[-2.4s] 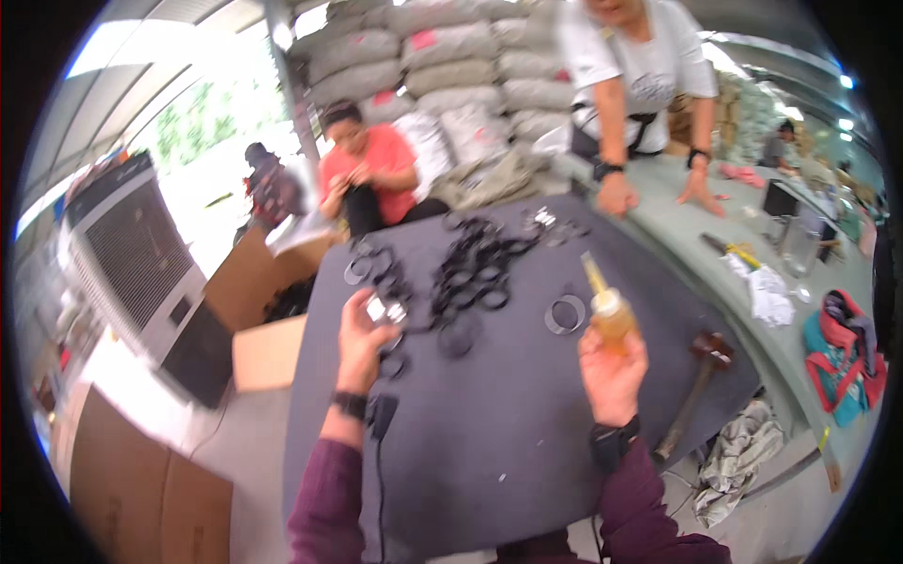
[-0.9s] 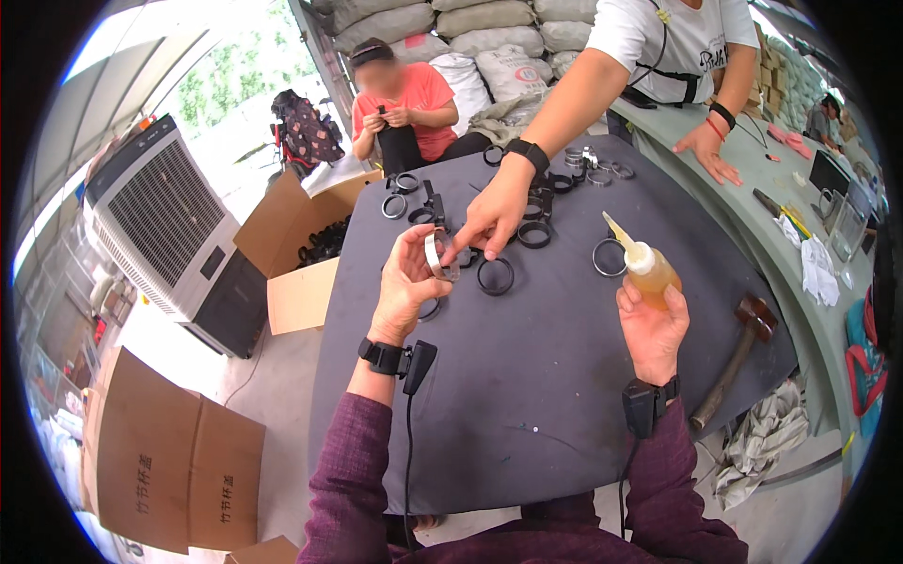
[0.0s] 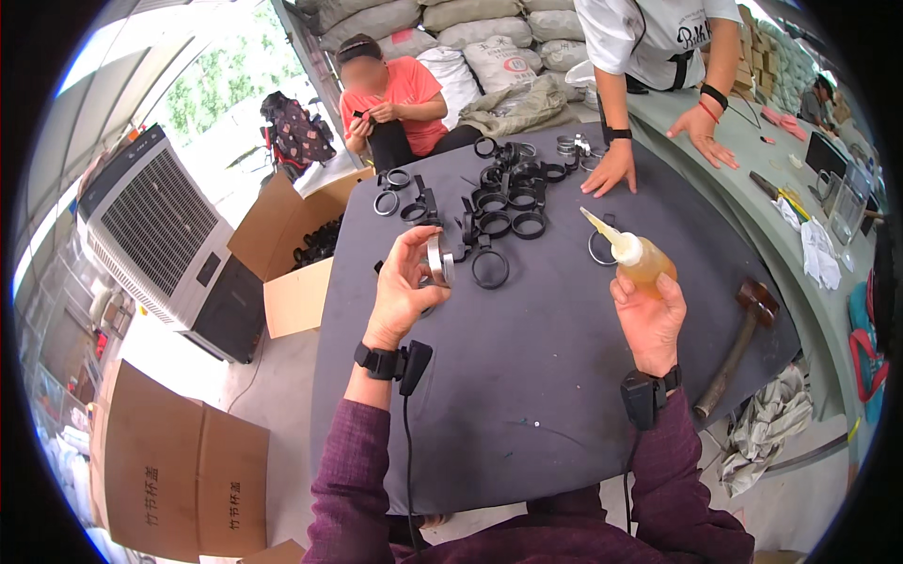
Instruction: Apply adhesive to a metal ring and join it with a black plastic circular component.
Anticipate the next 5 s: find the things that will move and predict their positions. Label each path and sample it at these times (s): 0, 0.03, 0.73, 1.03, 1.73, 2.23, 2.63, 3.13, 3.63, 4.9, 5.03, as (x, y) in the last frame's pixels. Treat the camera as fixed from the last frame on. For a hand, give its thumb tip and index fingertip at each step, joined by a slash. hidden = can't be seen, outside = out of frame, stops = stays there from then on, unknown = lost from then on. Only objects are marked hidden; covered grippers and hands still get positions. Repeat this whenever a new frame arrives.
glue squeeze bottle: (642, 262) (641, 262) (588, 288) (591, 288) (622, 268) (662, 260) (648, 263) (636, 259) (543, 309) (580, 291) (576, 298)
silver metal ring: (439, 261) (440, 261) (472, 274) (481, 274) (401, 231) (413, 231) (418, 251) stops
left hand: (444, 295)/(437, 230) (444, 295)/(438, 230) (448, 311)/(444, 236) (451, 319)/(447, 236) (403, 233)/(392, 219) (414, 238)/(400, 237) (405, 243)/(391, 237) (404, 228)/(393, 218) (547, 325)/(539, 292) (505, 339)/(500, 321) (500, 347)/(495, 332)
right hand: (665, 276)/(642, 243) (665, 276)/(641, 243) (598, 298)/(596, 268) (596, 300)/(595, 272) (648, 276)/(632, 257) (687, 273)/(668, 250) (679, 277)/(660, 256) (661, 277)/(648, 252) (567, 324)/(558, 291) (598, 301)/(572, 286) (594, 302)/(567, 290)

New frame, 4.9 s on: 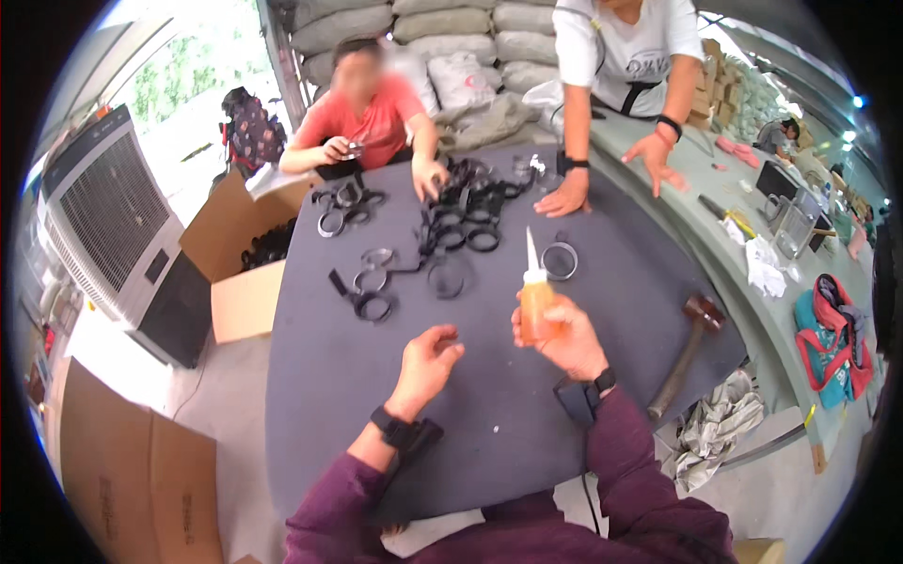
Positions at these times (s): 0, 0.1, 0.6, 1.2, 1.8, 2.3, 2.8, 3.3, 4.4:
glue squeeze bottle: (536, 303) (533, 309) (548, 299) (567, 297) (586, 292) (593, 294) (590, 299) (582, 298) (582, 298)
black plastic ring holder: (447, 278) (447, 278) (447, 278) (447, 278) (447, 278) (447, 278) (447, 278) (447, 278) (424, 361)
left hand: (458, 351)/(453, 334) (453, 358)/(448, 345) (448, 373)/(448, 371) (452, 378)/(449, 382) (452, 381)/(444, 385) (450, 381)/(449, 384) (359, 369)/(366, 373) (372, 364)/(376, 371) (387, 368)/(374, 369)
right hand: (551, 314)/(525, 300) (546, 315)/(520, 304) (541, 311)/(538, 296) (563, 293)/(564, 283) (577, 292)/(587, 281) (578, 297)/(597, 282) (577, 302)/(605, 284) (479, 312)/(483, 287) (399, 280)/(402, 256)

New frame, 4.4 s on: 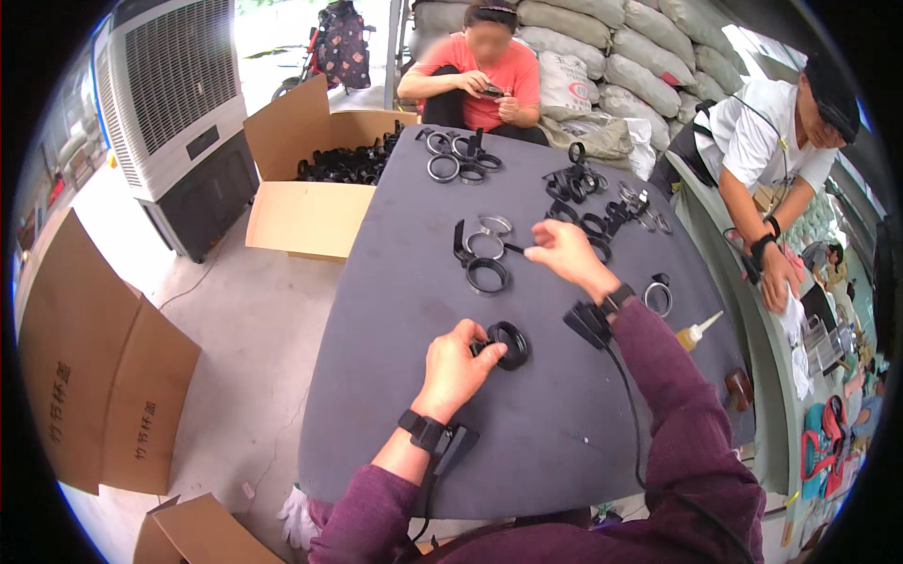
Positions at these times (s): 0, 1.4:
silver metal ring: (495, 226) (572, 343)
right hand: (523, 255)/(528, 232) (565, 361)/(590, 317)

